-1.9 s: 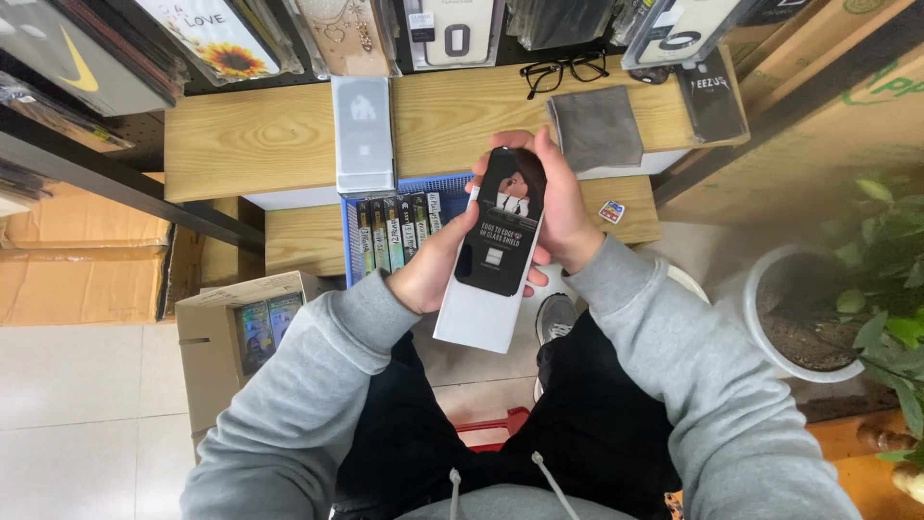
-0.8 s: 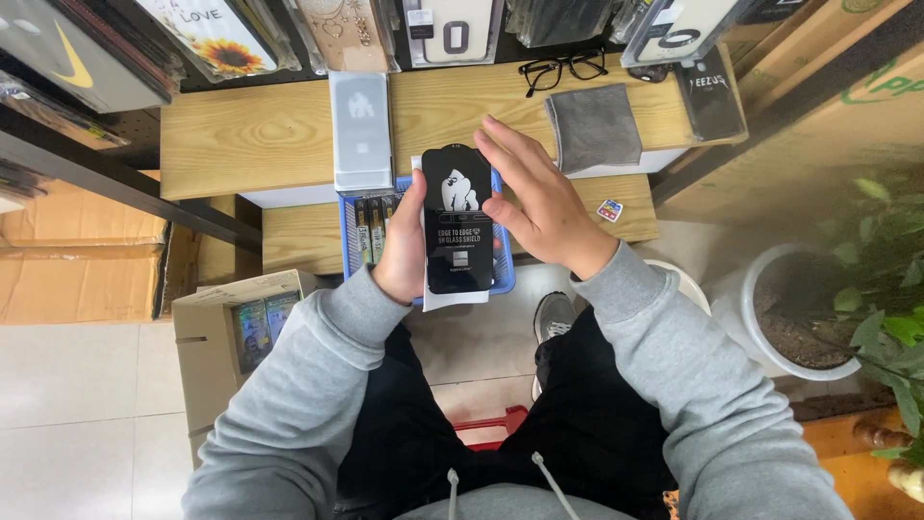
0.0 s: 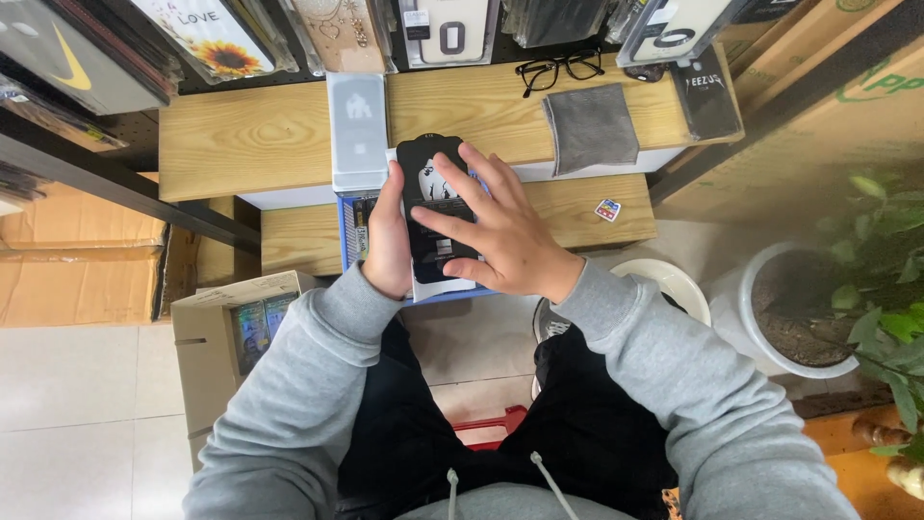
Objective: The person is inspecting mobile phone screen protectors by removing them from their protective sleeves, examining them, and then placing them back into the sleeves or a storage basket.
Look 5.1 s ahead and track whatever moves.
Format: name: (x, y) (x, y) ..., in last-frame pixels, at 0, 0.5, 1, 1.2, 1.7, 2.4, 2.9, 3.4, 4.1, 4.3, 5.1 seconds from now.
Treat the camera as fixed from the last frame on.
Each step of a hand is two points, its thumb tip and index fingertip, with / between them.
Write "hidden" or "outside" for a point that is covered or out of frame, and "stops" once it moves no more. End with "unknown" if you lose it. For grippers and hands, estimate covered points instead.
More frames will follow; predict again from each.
black screen protector with gorilla print: (437, 208) (425, 200) (417, 195) (422, 199) (452, 227) (433, 205) (429, 205) (454, 226) (423, 199) (421, 199) (450, 227)
white protective sleeve: (437, 234) (427, 230) (420, 227) (423, 229) (443, 240) (430, 232) (426, 232) (443, 240) (424, 230) (422, 230) (440, 243)
left hand: (386, 148)/(454, 149) (379, 159)/(448, 154) (366, 157)/(438, 159) (376, 160)/(446, 158) (419, 178)/(477, 197) (391, 157)/(458, 166) (385, 155)/(453, 164) (416, 169)/(487, 189) (370, 154)/(449, 172) (369, 153)/(454, 179) (424, 154)/(486, 178)
right hand: (441, 275)/(409, 216) (439, 318)/(396, 258) (440, 325)/(398, 266) (444, 300)/(405, 248) (475, 235)/(447, 173) (432, 319)/(395, 266) (430, 316)/(389, 269) (477, 239)/(440, 177) (431, 327)/(387, 271) (427, 326)/(386, 280) (453, 259)/(421, 201)

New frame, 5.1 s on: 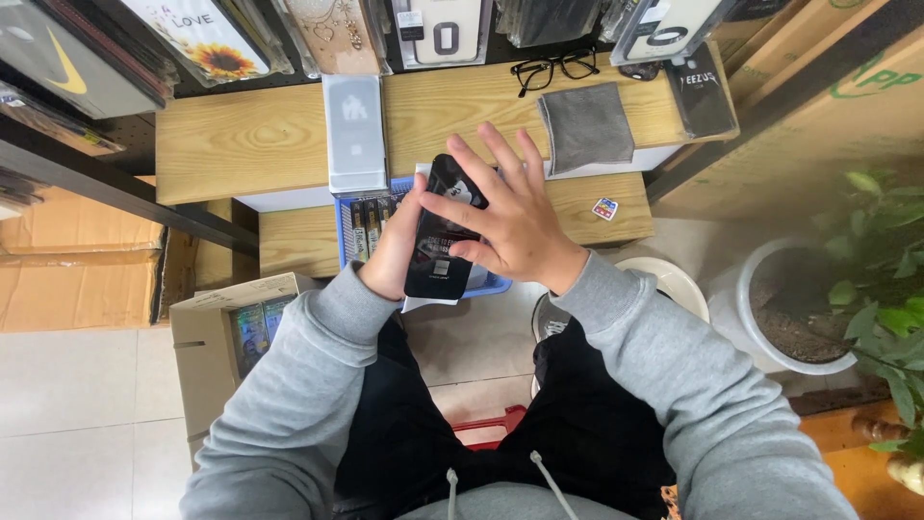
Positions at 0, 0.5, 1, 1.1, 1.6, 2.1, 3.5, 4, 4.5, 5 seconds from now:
black screen protector with gorilla print: (446, 227) (456, 238) (449, 227) (448, 224) (441, 214) (414, 198) (384, 185) (367, 187) (368, 188) (391, 189)
white protective sleeve: (436, 243) (437, 248) (437, 243) (437, 241) (431, 234) (409, 222) (387, 221) (388, 226) (388, 227) (398, 228)
left hand: (419, 154)/(482, 177) (444, 184)/(488, 219) (416, 179)/(481, 195) (413, 177)/(480, 192) (400, 158)/(462, 166) (362, 150)/(414, 133) (318, 164)/(343, 129) (308, 160)/(356, 134) (308, 160)/(357, 137) (329, 153)/(366, 136)
right hand: (449, 258)/(416, 201) (469, 227)/(451, 152) (481, 202)/(467, 131) (479, 202)/(469, 129) (462, 218)/(465, 130) (453, 239)/(437, 165) (438, 303)/(397, 246) (450, 281)/(413, 226) (454, 279)/(420, 220) (447, 296)/(409, 242)

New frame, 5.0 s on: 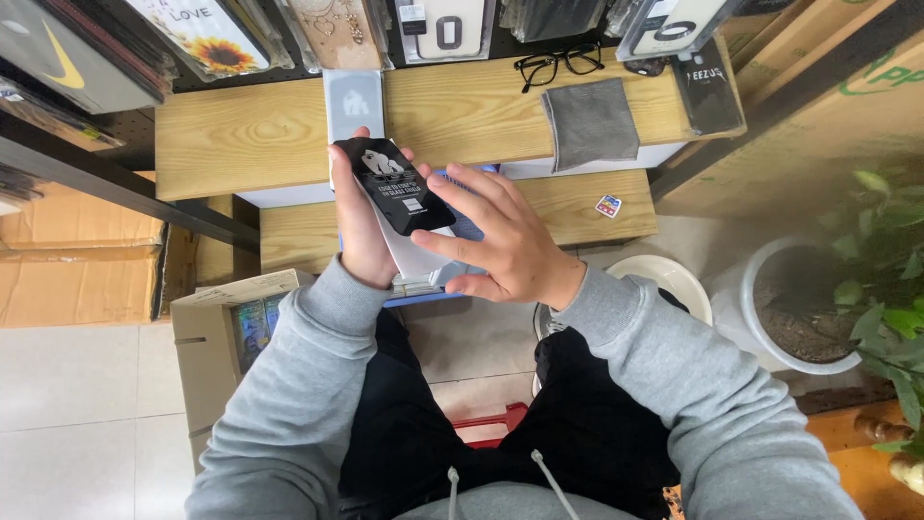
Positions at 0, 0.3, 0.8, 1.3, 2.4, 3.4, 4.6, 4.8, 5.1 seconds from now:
black screen protector with gorilla print: (393, 186) (410, 192) (457, 228) (468, 238) (461, 232) (463, 226) (522, 206) stops
white protective sleeve: (400, 225) (403, 225) (433, 238) (441, 245) (438, 232) stops
left hand: (330, 150)/(367, 132) (359, 155)/(381, 130) (418, 175)/(446, 142) (461, 208)/(469, 153) (464, 222)/(443, 136) (483, 219)/(443, 142) (463, 191)/(441, 141) stops
right hand: (449, 295)/(411, 240) (445, 306)/(405, 254) (462, 264)/(426, 208) (477, 247)/(446, 182) (481, 200)/(464, 147) (475, 199)/(468, 142) (560, 126)/(488, 125) stops

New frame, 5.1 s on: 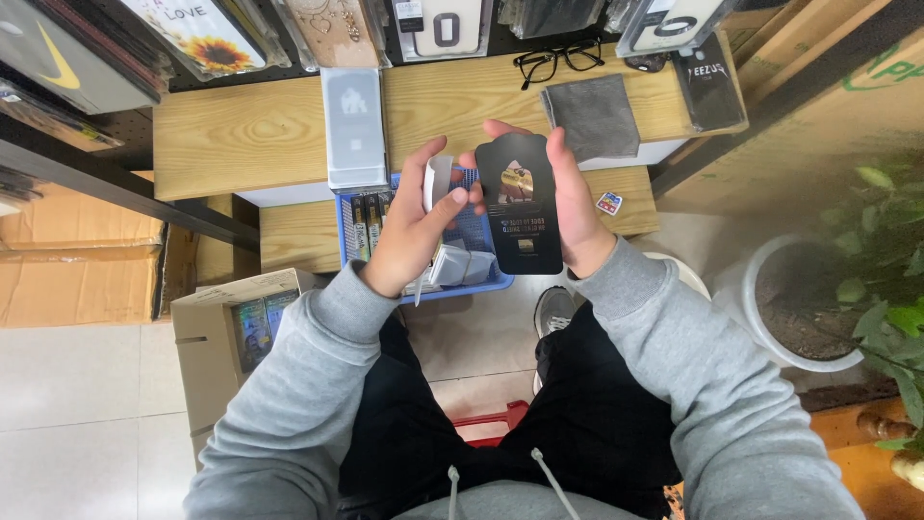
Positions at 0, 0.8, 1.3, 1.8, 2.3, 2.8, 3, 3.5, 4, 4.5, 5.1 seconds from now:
black screen protector with gorilla print: (520, 204) (487, 199) (476, 207) (475, 206) (483, 200) (477, 211) (473, 210) (431, 186) (424, 190) (443, 205) (452, 216)
white protective sleeve: (432, 224) (431, 225) (432, 226) (433, 226) (434, 225) (454, 236) (446, 239) (433, 244) (428, 242) (432, 246) (437, 252)
left hand: (460, 188)/(441, 141) (462, 188)/(440, 142) (454, 187)/(440, 140) (460, 189)/(445, 141) (467, 194)/(450, 144) (496, 224)/(479, 153) (473, 208)/(474, 154) (387, 154)/(464, 156) (378, 159)/(454, 157) (402, 154)/(468, 162) (423, 174)/(485, 194)
right hand: (559, 128)/(485, 123) (467, 239)/(479, 147) (439, 240)/(455, 181) (440, 238)/(453, 177) (466, 230)/(483, 146) (488, 177)/(505, 126) (506, 176)/(510, 125) (492, 174)/(474, 135) (425, 313)/(384, 261) (442, 271)/(406, 208) (488, 203)/(471, 129)

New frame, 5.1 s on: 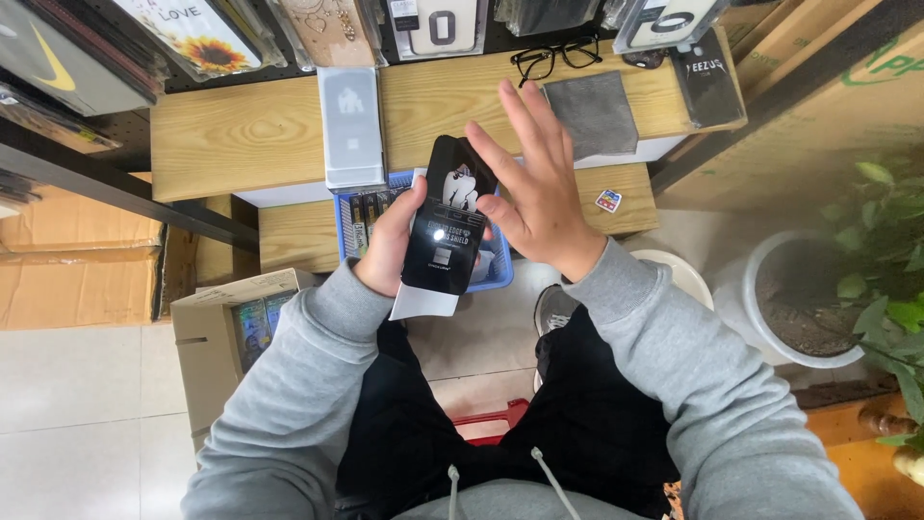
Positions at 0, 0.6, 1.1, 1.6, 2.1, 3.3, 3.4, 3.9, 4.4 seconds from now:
black screen protector with gorilla print: (449, 215) (433, 199) (448, 212) (426, 193) (438, 203) (439, 204) (444, 211) (457, 226) (445, 207)
left hand: (420, 174)/(482, 192) (393, 166)/(450, 156) (412, 171)/(475, 198) (381, 146)/(457, 159) (396, 143)/(470, 157) (401, 160)/(466, 162) (408, 157)/(476, 183) (436, 184)/(481, 189) (408, 173)/(476, 195)
right hand: (485, 202)/(468, 128) (432, 282)/(394, 225) (476, 200)/(458, 129) (432, 301)/(395, 234) (441, 261)/(405, 198) (434, 270)/(401, 211) (443, 255)/(411, 194) (481, 208)/(460, 135) (477, 192)/(472, 118)

